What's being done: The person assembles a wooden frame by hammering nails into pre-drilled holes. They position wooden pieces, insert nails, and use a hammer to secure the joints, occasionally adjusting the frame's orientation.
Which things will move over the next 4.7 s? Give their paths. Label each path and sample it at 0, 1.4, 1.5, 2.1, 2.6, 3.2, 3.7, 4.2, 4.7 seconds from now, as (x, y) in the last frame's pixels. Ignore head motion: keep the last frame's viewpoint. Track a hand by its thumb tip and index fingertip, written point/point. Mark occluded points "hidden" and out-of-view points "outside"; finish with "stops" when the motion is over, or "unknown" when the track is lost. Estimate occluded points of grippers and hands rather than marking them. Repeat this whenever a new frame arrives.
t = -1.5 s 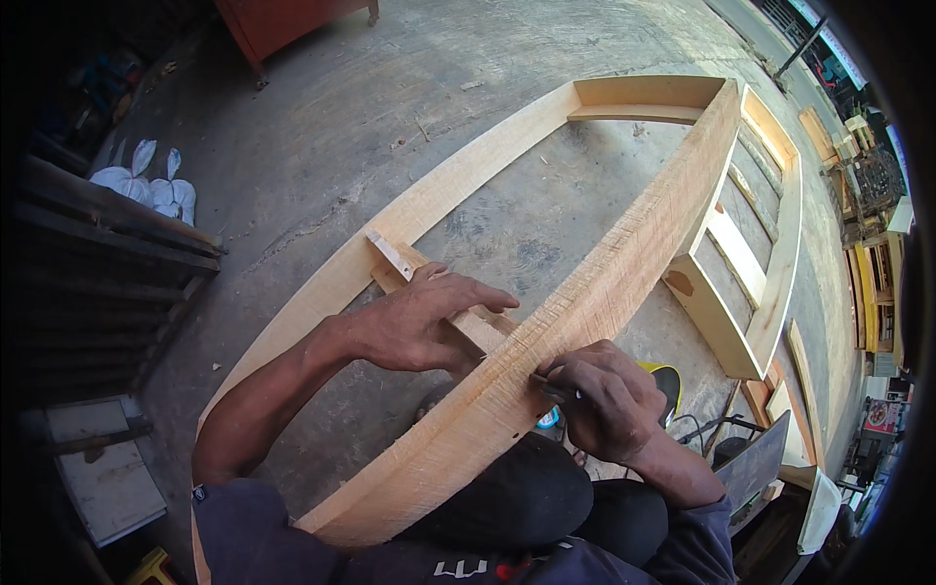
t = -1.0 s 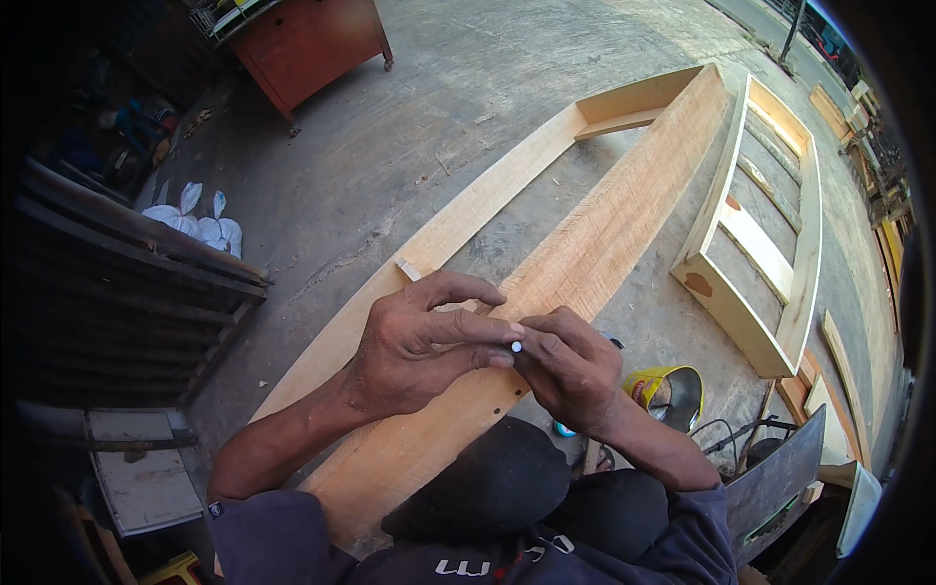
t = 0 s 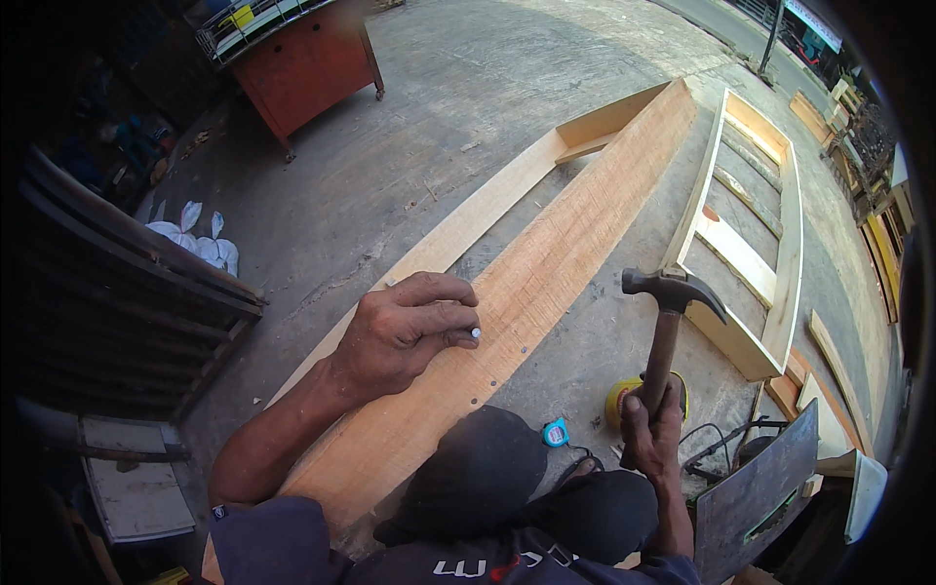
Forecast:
wooden frame with a wide middle crosspiece: (490, 307) (416, 300) (406, 300) (329, 241) (408, 214) (546, 280) (698, 3) hidden hidden
claw hammer with wooden handle: (661, 351) (659, 352) (651, 340) (527, 254) (568, 358) (509, 409) stops
steel nail: (475, 332) (485, 344) (461, 317) (339, 180) (406, 153) (496, 252) hidden hidden outside
left hand: (465, 339)/(474, 325) (443, 398)/(425, 310) (428, 379)/(419, 280) (319, 232)/(302, 255) (370, 182)/(345, 206) (622, 171)/(582, 177) unknown
right hand: (625, 408)/(642, 377) (631, 395)/(641, 381) (625, 383)/(635, 364) (542, 325)/(553, 287) (562, 379)/(579, 374) (420, 409)/(416, 346) (346, 263)/(422, 43) unknown

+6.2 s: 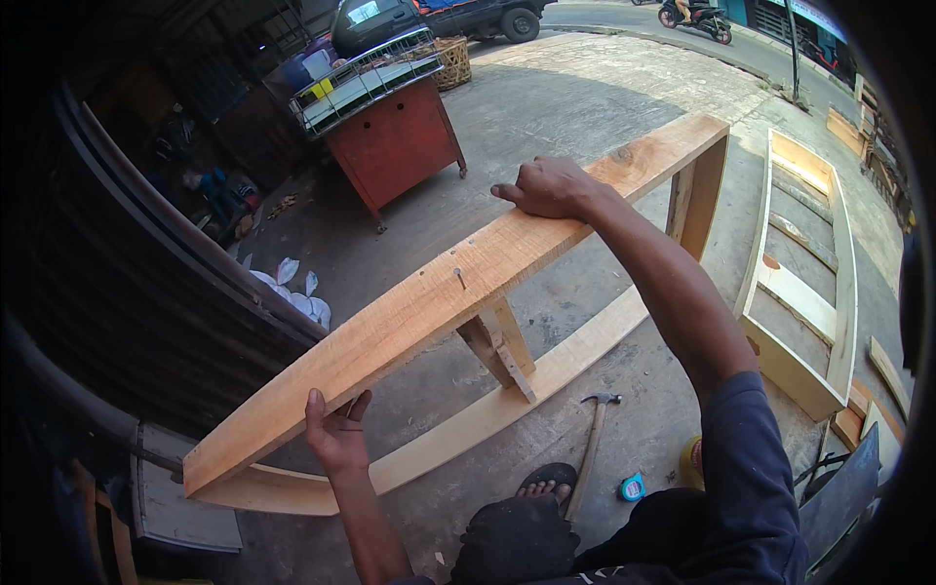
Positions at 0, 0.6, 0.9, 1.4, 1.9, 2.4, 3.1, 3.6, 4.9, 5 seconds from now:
wooden frame with a wide middle crosspiece: (494, 333) (513, 339) (512, 330) (499, 323) (501, 324) (505, 339) (507, 338) (503, 336) stops
claw hammer with wooden handle: (591, 446) (591, 446) (591, 446) (591, 446) (591, 446) (603, 447) (616, 448) (635, 364) (530, 287) (553, 253)
left hand: (306, 392)/(315, 372) (468, 297)/(443, 261) (469, 290)/(457, 278) (465, 284)/(456, 277) (463, 277)/(457, 275) (474, 338)/(446, 315) (501, 305)/(441, 300) (502, 308)/(467, 293) (513, 309)/(494, 287) (511, 307)/(491, 285)
right hand: (501, 201)/(538, 208) (571, 400)/(571, 394) (516, 359)/(523, 321) (479, 341)/(486, 309) (493, 342)/(505, 306) (593, 460)/(615, 451) (614, 457)/(624, 453) (637, 409)/(649, 389) (586, 351)/(593, 309) (611, 319)/(629, 278)

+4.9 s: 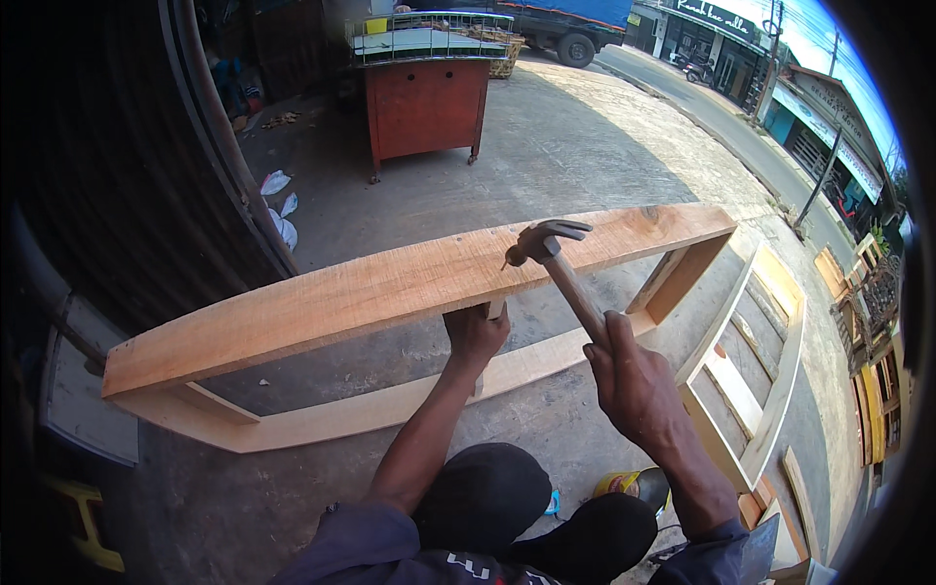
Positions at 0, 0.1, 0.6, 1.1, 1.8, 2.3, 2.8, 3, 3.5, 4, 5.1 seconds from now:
wooden frame with a wide middle crosspiece: (483, 322) (485, 320) (482, 311) (486, 319) (489, 314) (493, 323) (493, 328) (491, 329) (488, 326) (476, 319) (523, 345)
claw hammer with wooden handle: (573, 292) (616, 274) (811, 344) (574, 294) (556, 302) (756, 233) (576, 301) (585, 278) (577, 409) (554, 486) (545, 497)
left hand: (500, 304)/(492, 278) (499, 302)/(489, 275) (496, 293)/(486, 272) (499, 298)/(487, 279) (500, 299)/(490, 278) (505, 310)/(497, 291) (505, 314)/(499, 291) (504, 311)/(499, 291) (500, 309)/(469, 284) (479, 310)/(434, 290) (541, 338)/(543, 321)
right hand: (592, 362)/(607, 330) (632, 343)/(652, 316) (753, 303)/(728, 292) (596, 354)/(611, 332) (622, 353)/(629, 328) (662, 309)/(673, 291) (608, 340)/(630, 320) (618, 353)/(629, 339) (568, 434)/(569, 439) (609, 492)/(611, 489) (531, 462)/(553, 448)

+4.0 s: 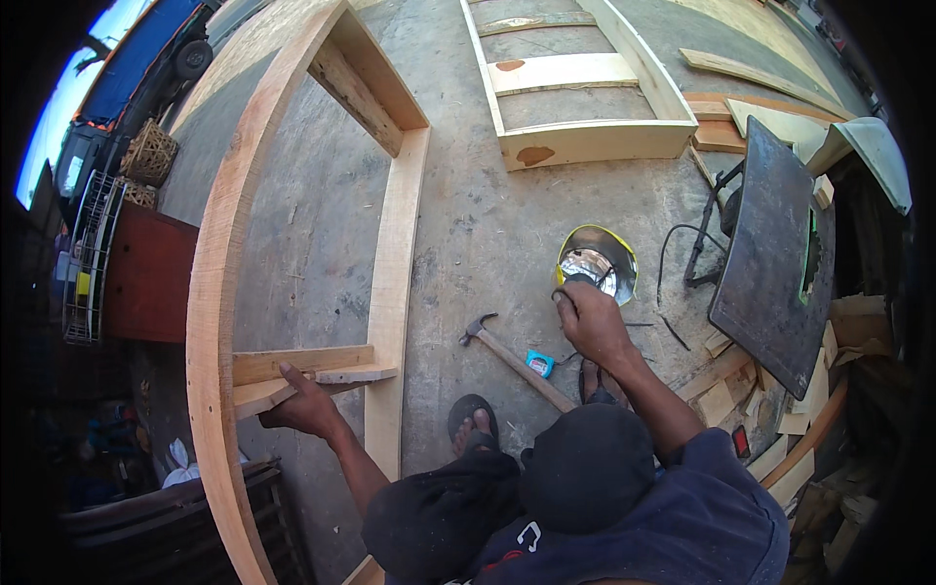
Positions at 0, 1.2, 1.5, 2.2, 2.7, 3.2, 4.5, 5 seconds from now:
wooden frame with a wide middle crosspiece: (300, 366) (263, 428) (263, 428) (267, 429) (275, 425) stops
claw hammer with wooden handle: (515, 363) (522, 379) (520, 340) (120, 385) (94, 420) hidden (178, 367) (38, 277)
steel nail: hidden (215, 427) (180, 404) (184, 401) (192, 403) stops
left hand: (287, 366)/(260, 398) (256, 414)/(241, 403) (189, 390)/(190, 389) (193, 384)/(190, 382) (197, 409)/(184, 403) (204, 446)/(237, 454) stops
right hand: (564, 305)/(564, 298) (475, 371)/(477, 335) (520, 352)/(526, 329) (203, 371)/(148, 331) (127, 379)/(96, 325) unknown

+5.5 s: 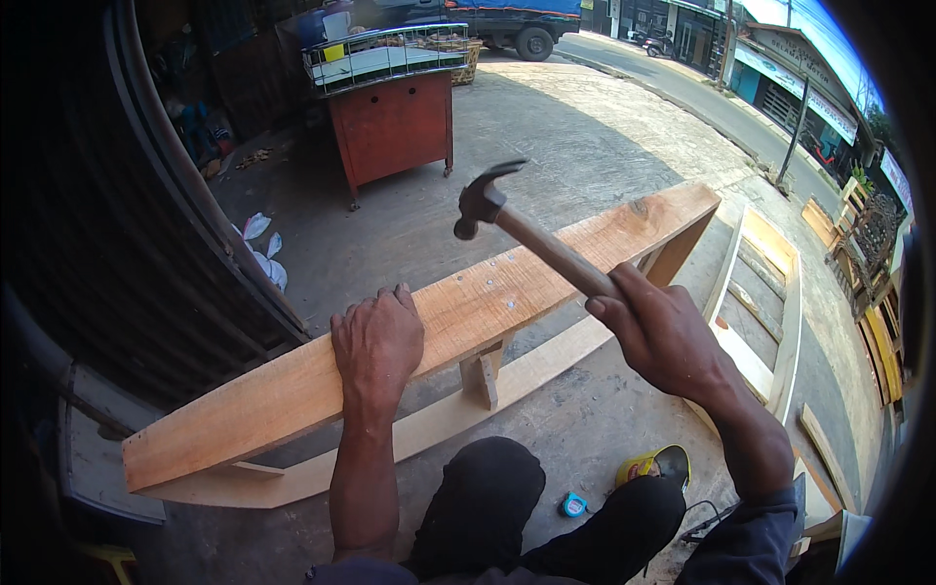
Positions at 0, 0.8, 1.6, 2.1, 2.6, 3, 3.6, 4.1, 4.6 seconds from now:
wooden frame with a wide middle crosspiece: (483, 358) (529, 348) (512, 338) (516, 337) (472, 320) (486, 367) (475, 371) stops
claw hammer with wooden handle: (553, 252) (619, 426) (566, 508) stops
steel nail: (510, 304) (510, 304) (510, 304) (460, 289) (422, 277) (517, 411) hidden hidden hidden
left hand: (401, 287)/(393, 315) (470, 381)/(464, 368) (488, 329)/(443, 296) (415, 290)/(390, 276) (369, 248)/(327, 292) (465, 451)/(428, 455) (490, 430)/(470, 426) (486, 388)/(480, 388) (557, 456)/(560, 450)
right hand: (597, 312)/(620, 307) (603, 447)/(604, 456) (640, 471)/(642, 470) (638, 495)/(639, 495) (654, 489)/(653, 487) (658, 494)/(660, 495) (668, 496)/(672, 495) (688, 483)/(695, 482) (560, 458)/(555, 468)

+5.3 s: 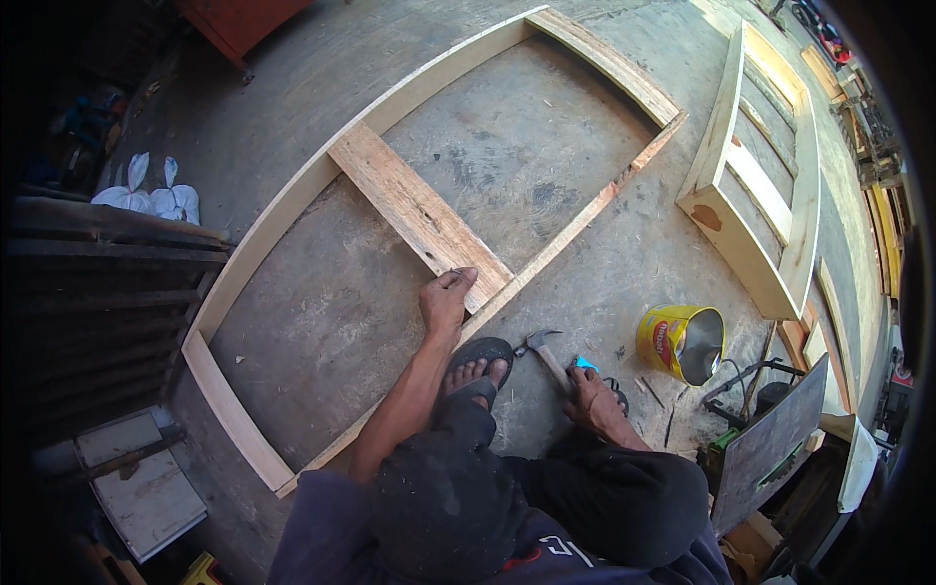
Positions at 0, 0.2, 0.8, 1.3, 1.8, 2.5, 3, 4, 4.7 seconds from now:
claw hammer with wooden handle: (559, 373) (567, 360) (516, 296) (524, 291) (558, 301) (522, 302) (530, 304) (600, 370) (609, 381)
small steel nail: (468, 273) (468, 273) (482, 281) (491, 274) (479, 283) hidden hidden hidden hidden
left hand: (473, 272)/(471, 274) (474, 272)/(471, 275) (486, 282)/(474, 279) (485, 285)/(471, 272) (457, 255)/(456, 256) (451, 248)/(449, 242) (452, 246)/(463, 248) (443, 251)/(473, 247) (422, 259)/(454, 259)
right hand: (569, 402)/(574, 374) (572, 390)/(575, 359) (545, 335)/(539, 294) (549, 332)/(548, 293) (542, 336)/(548, 299) (545, 331)/(547, 305) (541, 331)/(547, 301) (594, 399)/(604, 384) (694, 351)/(698, 343)

